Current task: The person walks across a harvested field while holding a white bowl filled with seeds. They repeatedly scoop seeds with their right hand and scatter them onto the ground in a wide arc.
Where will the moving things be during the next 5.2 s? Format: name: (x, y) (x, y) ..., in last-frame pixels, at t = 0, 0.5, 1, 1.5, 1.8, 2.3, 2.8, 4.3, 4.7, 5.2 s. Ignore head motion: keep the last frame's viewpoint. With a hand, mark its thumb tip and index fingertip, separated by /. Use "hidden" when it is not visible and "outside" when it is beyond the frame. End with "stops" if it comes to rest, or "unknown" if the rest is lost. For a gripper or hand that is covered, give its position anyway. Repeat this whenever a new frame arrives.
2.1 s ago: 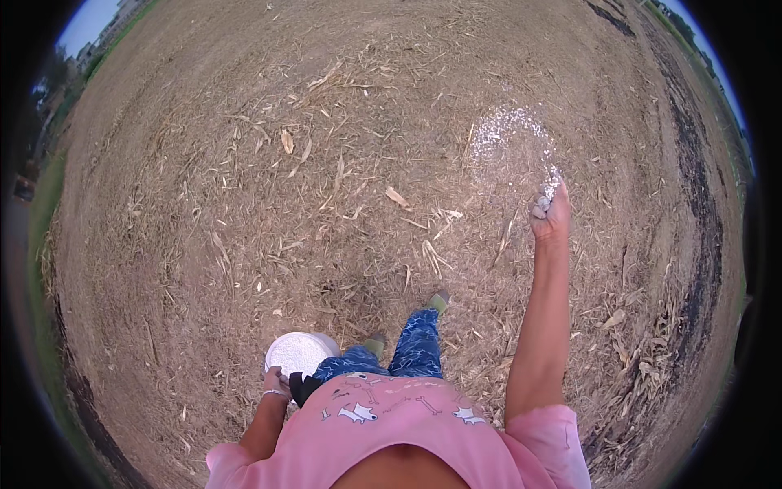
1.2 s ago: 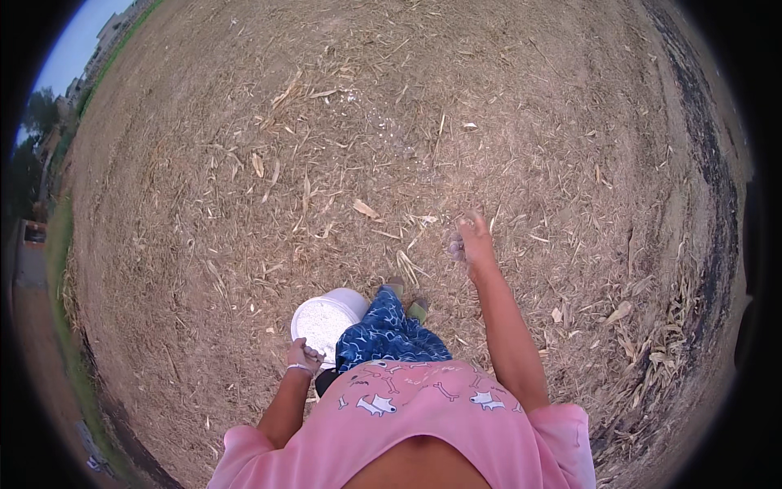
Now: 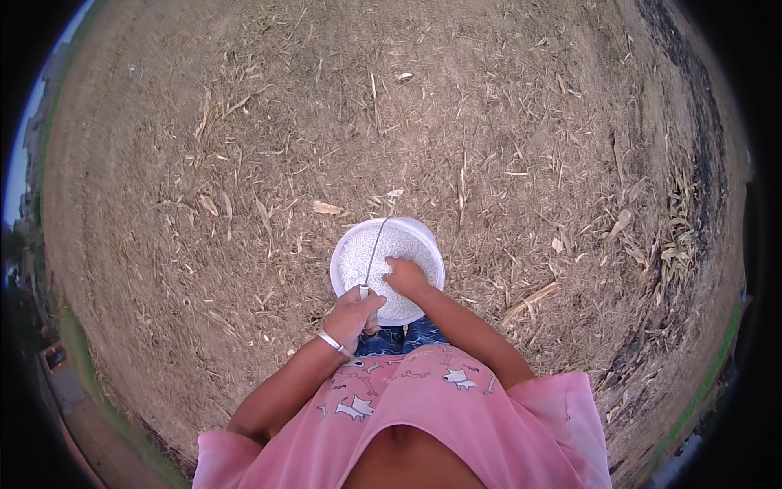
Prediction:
white plastic bucket of seeds: (387, 269) (373, 266) (305, 276) (309, 283) (314, 263) (345, 227) (435, 206) (535, 135) (487, 97) (434, 72)
left hand: (384, 300)/(375, 302) (375, 280)/(367, 287) (300, 290)/(295, 297) (283, 296)/(282, 304) (297, 280)/(295, 287) (327, 239)/(322, 243) (421, 216)/(413, 218) (509, 122)/(503, 123) (454, 82)/(447, 85) (409, 58)/(403, 60)
right hand: (383, 280)/(385, 264) (501, 244)/(494, 248) (477, 130)/(475, 138) (532, 43)/(523, 44) (575, 206)/(570, 206) (606, 183)/(600, 179) (589, 199)/(578, 200) (641, 172)/(635, 174) (590, 283)/(590, 280) (652, 234)/(650, 230)

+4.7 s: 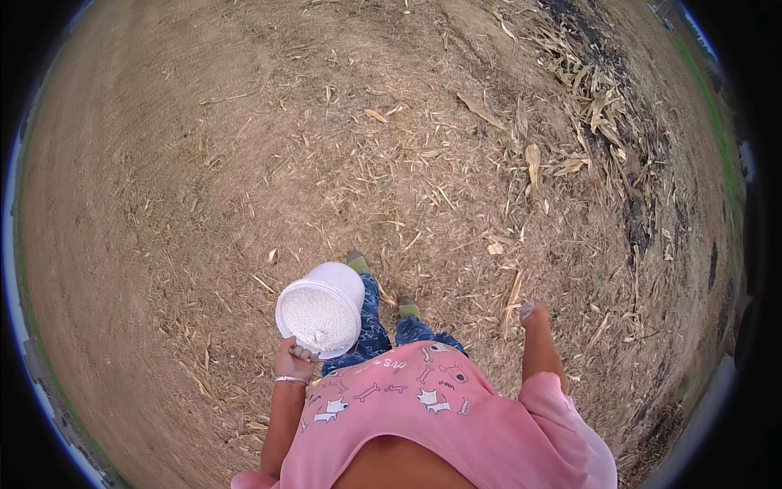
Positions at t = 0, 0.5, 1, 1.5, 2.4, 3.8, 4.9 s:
white plastic bucket of seeds: (320, 312) (277, 312) (266, 267) (283, 168) (268, 150) (227, 252) (156, 164)
left hand: (292, 337)/(291, 348) (256, 324)/(255, 332) (241, 280)/(239, 288) (275, 188)/(269, 193) (264, 163)/(258, 169) (225, 273)/(228, 277) (163, 149)/(165, 153)
right hand: (533, 297)/(531, 297) (560, 223)/(555, 224) (522, 76)/(516, 81) (299, 168)/(298, 154) (419, 14)/(414, 20) (207, 98)/(208, 102) (203, 176)/(200, 174)

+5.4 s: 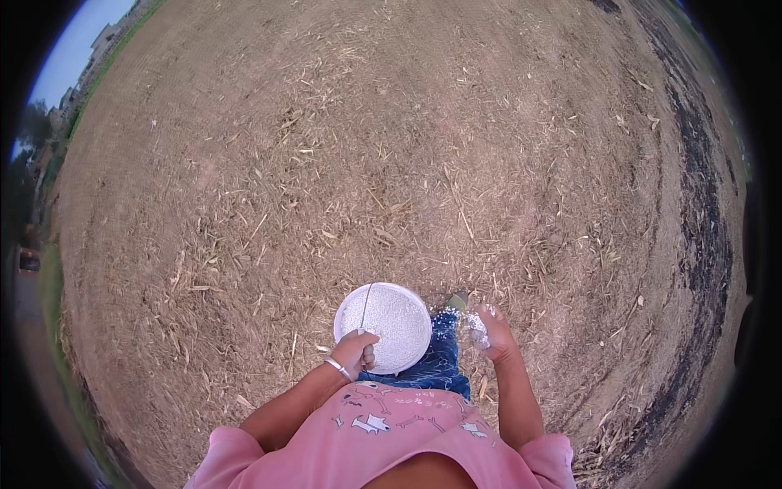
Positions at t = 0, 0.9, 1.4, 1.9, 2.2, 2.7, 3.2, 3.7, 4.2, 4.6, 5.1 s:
white plastic bucket of seeds: (382, 328) (382, 329) (414, 302) (468, 280) (518, 272) (558, 266) (517, 219) (471, 172) (494, 160) (542, 173) (613, 194)
left hand: (378, 338)/(368, 342) (373, 339)/(367, 343) (403, 319)/(395, 323) (459, 294)/(449, 295) (514, 291)/(506, 289) (550, 271)/(544, 267) (494, 211)/(488, 211) (456, 161)/(447, 160) (476, 146)/(470, 144) (531, 156)/(526, 151) (607, 189)/(605, 183)
right hand: (481, 305)/(478, 311) (553, 301)/(554, 304) (589, 217)/(584, 215) (616, 226)/(612, 223) (503, 287)/(506, 272) (530, 261)/(520, 260) (648, 244)/(646, 240) (562, 380)/(564, 377) (620, 326)/(619, 323) (623, 355)/(605, 358) (597, 196)/(599, 195)

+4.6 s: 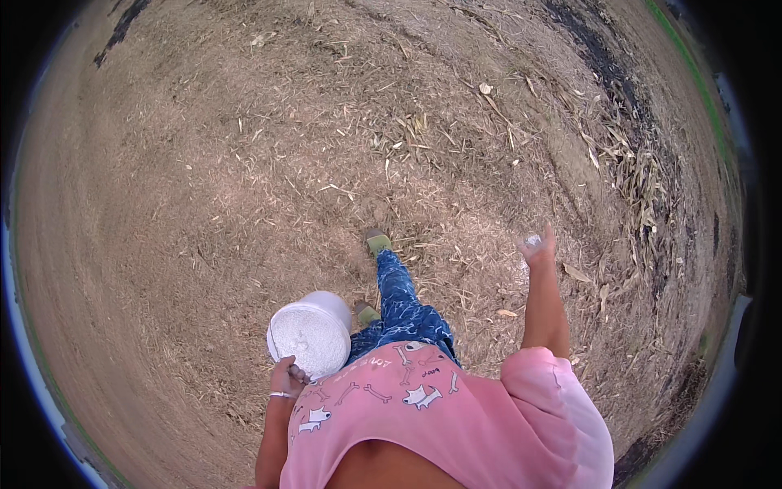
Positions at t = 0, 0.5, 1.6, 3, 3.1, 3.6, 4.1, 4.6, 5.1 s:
white plastic bucket of seeds: (309, 335) (345, 273) (303, 277) (295, 210) (292, 210) (238, 233) (183, 302) (212, 325) (190, 298)
left hand: (293, 356)/(288, 367) (338, 301)/(331, 307) (299, 305)/(295, 311) (308, 233)/(304, 241) (305, 228)/(301, 236) (244, 238)/(243, 247) (192, 309)/(193, 318) (216, 339)/(218, 344) (192, 302)/(194, 306)
right hand: (548, 224)/(538, 232) (344, 279)/(341, 258) (408, 28)/(408, 27) (315, 242)/(315, 228) (315, 240)/(317, 228) (287, 123)/(289, 129) (269, 107)/(268, 111) (144, 154)/(144, 157) (86, 188)/(92, 187)

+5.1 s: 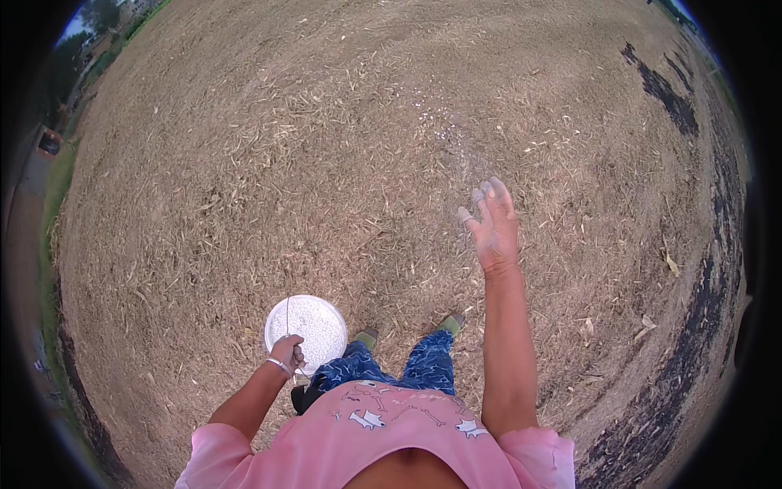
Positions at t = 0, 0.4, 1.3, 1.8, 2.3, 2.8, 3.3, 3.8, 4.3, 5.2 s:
white plastic bucket of seeds: (307, 334) (410, 324) (486, 282) (439, 229) (395, 222) (436, 187) (519, 181) (579, 212) (551, 210) (546, 215)
left hand: (302, 339)/(297, 342) (413, 342)/(406, 342) (494, 294)/(487, 295) (427, 245)/(419, 248) (378, 223)/(373, 226) (424, 194)/(416, 194) (517, 195)/(511, 192) (574, 220)/(569, 216) (544, 216)/(539, 211) (534, 211)/(530, 206)
right hand: (493, 206)/(493, 194) (435, 326)/(440, 311) (568, 323)/(563, 325) (576, 175)/(574, 176) (584, 117)/(579, 113) (571, 195)/(564, 198) (517, 202)/(522, 196) (541, 217)/(531, 222) (635, 229)/(632, 227) (649, 294)/(647, 290)

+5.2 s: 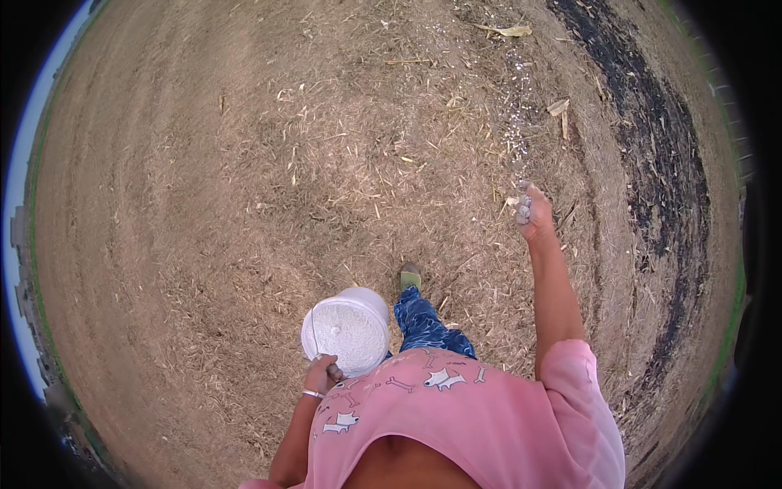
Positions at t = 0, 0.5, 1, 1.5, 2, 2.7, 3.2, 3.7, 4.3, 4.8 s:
white plastic bucket of seeds: (346, 333) (369, 306) (413, 269) (413, 234) (329, 150) (279, 124) (344, 63) (385, 29) outside (370, 4)
left hand: (335, 357)/(327, 365) (359, 326)/(351, 329) (408, 305)/(398, 305) (403, 247)/(393, 248) (322, 175)/(311, 178) (251, 128)/(242, 133) (314, 68)/(307, 71) (377, 33)/(369, 34) outside (377, 5)/(370, 9)
right hand: (530, 189)/(523, 187) (564, 197)/(558, 198) (389, 281)/(398, 259) (450, 210)/(441, 215) (527, 25)/(522, 29) (579, 145)/(576, 142) (567, 142)/(564, 138) outside (391, 43)/(396, 51) outside

